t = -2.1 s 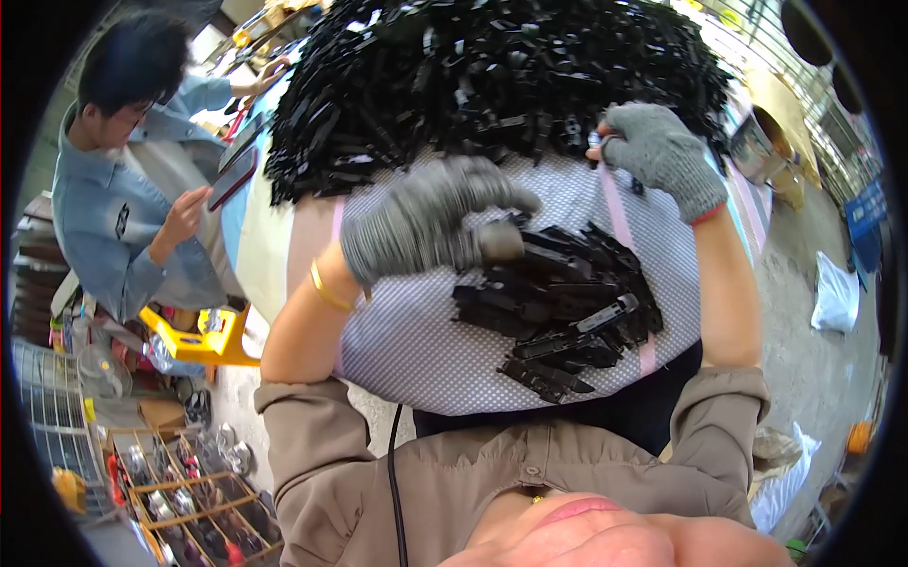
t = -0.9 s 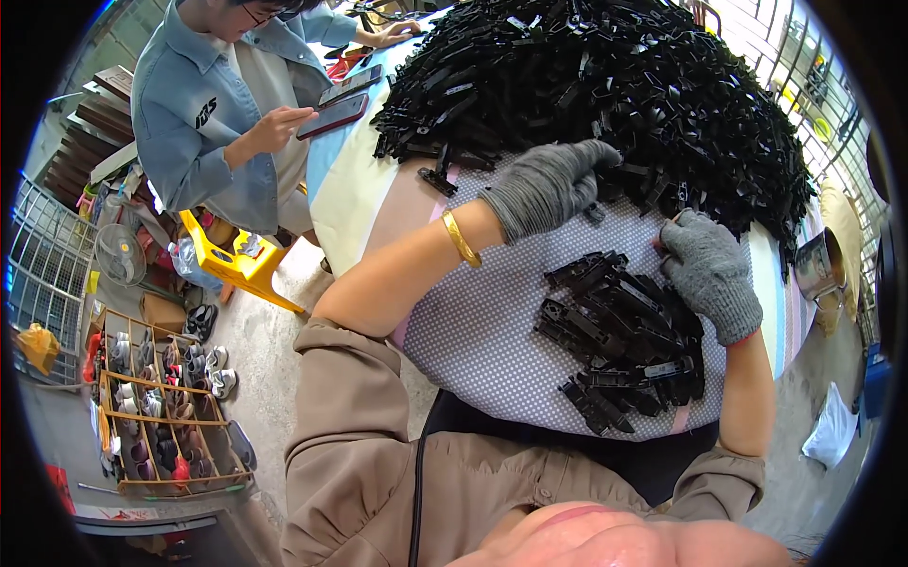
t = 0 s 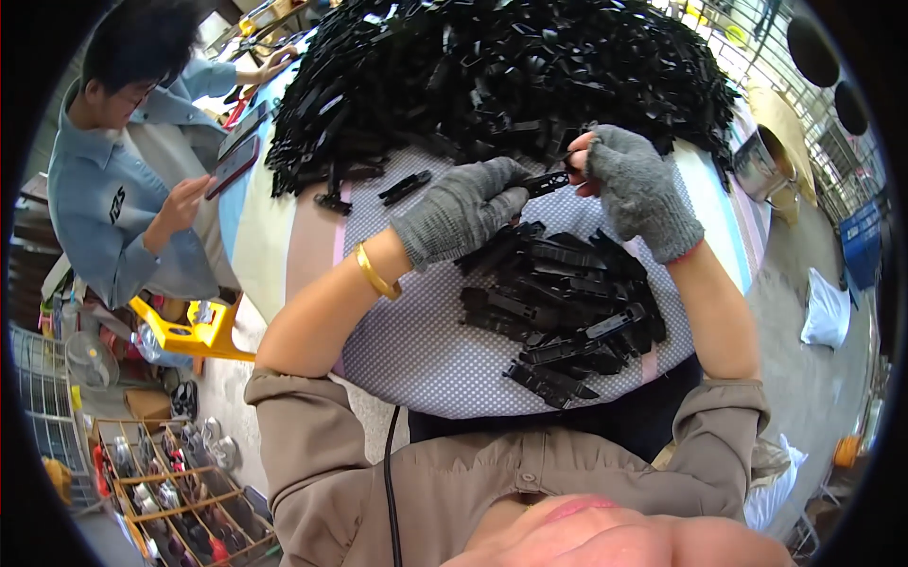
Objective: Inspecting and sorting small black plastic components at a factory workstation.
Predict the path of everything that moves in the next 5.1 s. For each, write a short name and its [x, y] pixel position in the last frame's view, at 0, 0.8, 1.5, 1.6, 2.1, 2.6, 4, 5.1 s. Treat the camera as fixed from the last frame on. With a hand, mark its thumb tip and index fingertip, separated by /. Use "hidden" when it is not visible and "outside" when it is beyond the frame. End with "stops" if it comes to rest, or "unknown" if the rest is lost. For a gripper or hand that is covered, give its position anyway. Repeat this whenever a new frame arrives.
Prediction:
black plastic clip: [543, 183] [551, 174] [552, 175] [548, 177] [579, 212] hidden hidden hidden
left hand: [523, 197]/[526, 190] [529, 187]/[533, 178] [529, 189]/[527, 189] [529, 189]/[524, 191] [577, 234]/[574, 233] [535, 271]/[541, 220] [535, 202]/[541, 178] [538, 190]/[542, 176]
right hand: [576, 149]/[571, 151] [579, 157]/[573, 161] [580, 161]/[572, 162] [576, 164]/[570, 164] [599, 125]/[532, 183] [631, 124]/[639, 127] [575, 163]/[554, 142] [571, 151]/[569, 170]

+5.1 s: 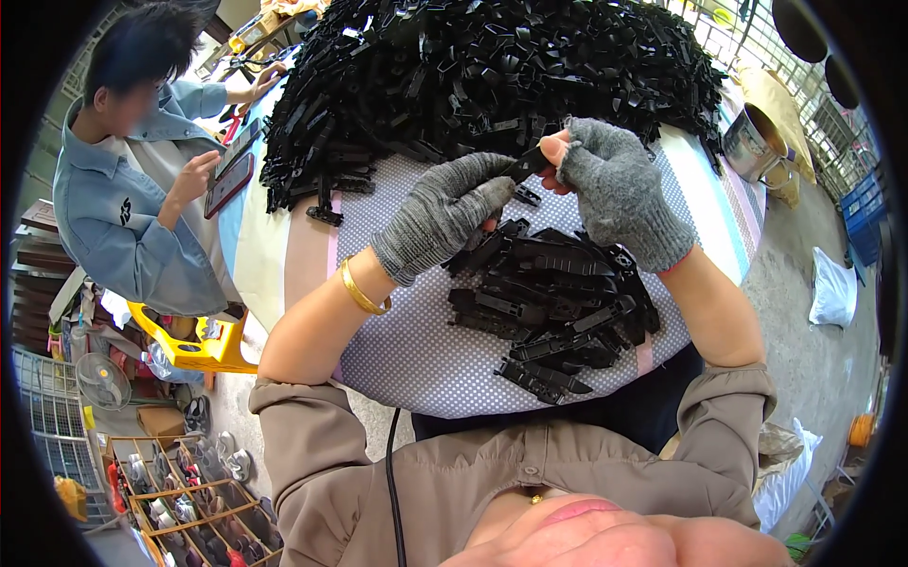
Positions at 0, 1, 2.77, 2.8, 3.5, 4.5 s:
black plastic clip: [525, 166] [587, 273] hidden hidden hidden hidden
black plastic clip: hidden [518, 188] [522, 169] [523, 171] [585, 257] hidden
left hand: [512, 185]/[518, 172] [542, 290]/[556, 243] [510, 173]/[514, 170] [512, 178]/[516, 174] [557, 272]/[565, 236] [470, 149]/[475, 145]
right hand: [541, 144]/[544, 163] [621, 88]/[629, 88] [549, 150]/[531, 157] [550, 146]/[531, 158] [621, 81]/[627, 69] [564, 197]/[553, 186]

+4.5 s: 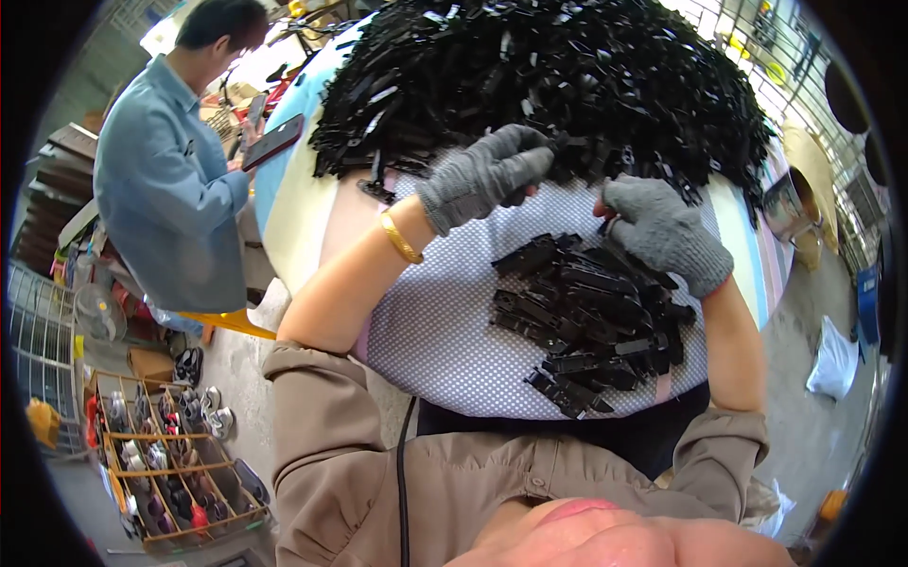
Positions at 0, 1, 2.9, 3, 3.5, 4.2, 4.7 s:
black plastic clip: [556, 145] [589, 185] [618, 214] [617, 212] hidden hidden hidden
left hand: [544, 157]/[544, 154] [578, 194]/[583, 182] [613, 235]/[609, 228] [616, 238]/[612, 230] [594, 318]/[619, 272] [511, 188]/[511, 165] [530, 155]/[515, 135]
right hand: [618, 222]/[609, 209] [613, 175]/[599, 174] [651, 136]/[572, 169] [652, 139]/[569, 169] [667, 146]/[670, 152] [669, 169]/[675, 163] [628, 215]/[627, 206]

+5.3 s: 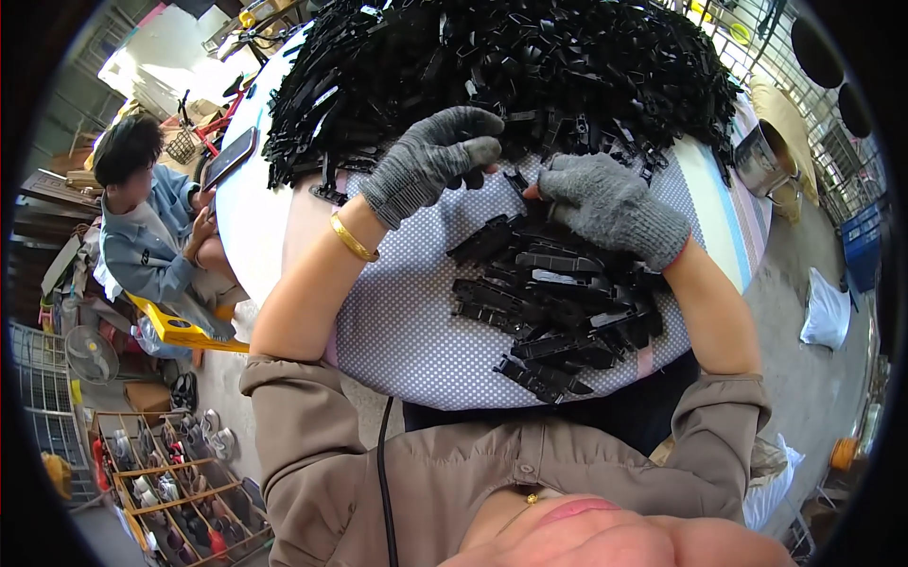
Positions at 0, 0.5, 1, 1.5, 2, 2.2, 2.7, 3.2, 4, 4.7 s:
black plastic clip: [522, 190] [522, 210] hidden hidden hidden hidden hidden hidden hidden hidden
black plastic clip: hidden [507, 119] [555, 162] [559, 158] [561, 164] [562, 170] [591, 169] [540, 227] [522, 236] hidden
left hand: [495, 143]/[498, 127] [485, 134]/[496, 116] [533, 186]/[527, 158] [536, 175]/[540, 164] [547, 180]/[544, 167] [544, 181]/[541, 173] [583, 200]/[587, 184] [537, 233]/[539, 218] [522, 198]/[530, 173] [535, 198]/[535, 182]
right hand: [554, 208]/[536, 191] [573, 164]/[558, 166] [558, 167]/[551, 165] [575, 146]/[558, 141] [563, 150]/[554, 149] [566, 156]/[557, 154] [618, 92]/[544, 127] [615, 160]/[617, 151] [624, 108]/[630, 111] [605, 148]/[612, 137]

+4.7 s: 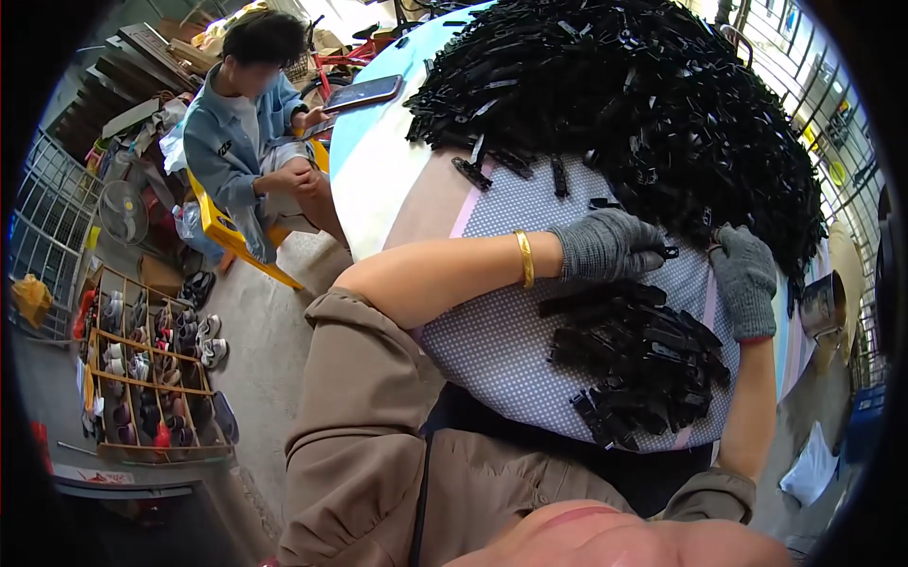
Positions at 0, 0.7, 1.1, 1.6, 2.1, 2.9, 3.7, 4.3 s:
black plastic clip: [661, 252] [696, 251] [676, 246] [688, 269] [659, 291] [649, 293] stops
black plastic clip: hidden hidden hidden hidden hidden [660, 232] [675, 240] [680, 245]
left hand: [652, 264]/[653, 250] [677, 258]/[687, 243] [664, 252]/[667, 246] [680, 278]/[683, 267] [650, 291]/[652, 277] [660, 249]/[659, 236] [663, 257]/[666, 238] [668, 252]/[666, 240]
right hand: [715, 247]/[723, 239] [706, 241]/[697, 236] [692, 238]/[680, 232] [698, 216]/[658, 235] [733, 237]/[746, 247] [727, 217]/[736, 219] [690, 239]/[681, 234] [692, 244]/[685, 244]

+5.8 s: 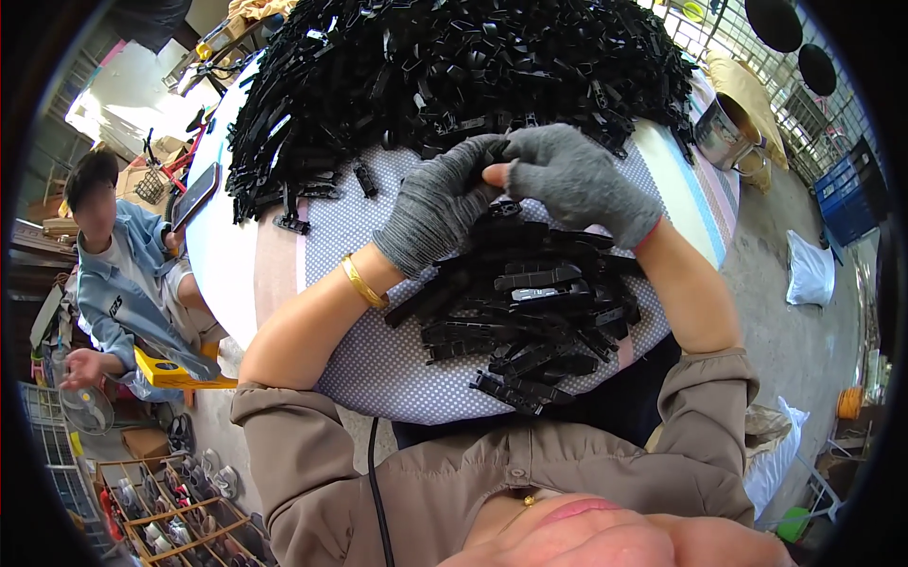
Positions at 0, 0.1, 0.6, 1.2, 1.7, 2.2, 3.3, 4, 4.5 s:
black plastic clip: hidden [484, 144] [511, 173] [508, 161] [504, 169] [506, 170] [483, 214] stops
left hand: [507, 187]/[501, 139] [490, 168]/[494, 141] [506, 201]/[501, 176] [496, 186]/[500, 158] [487, 189]/[492, 169] [485, 181]/[486, 184] [456, 166]/[463, 157] [442, 155]/[443, 128] [464, 164]/[464, 124]
right hand: [493, 175]/[507, 175] [520, 121]/[519, 133] [564, 126]/[566, 118] [531, 133]/[526, 136] [519, 147]/[519, 164] [519, 147]/[517, 165] [530, 134]/[542, 117] [557, 126]/[566, 113] [546, 100]/[547, 94]

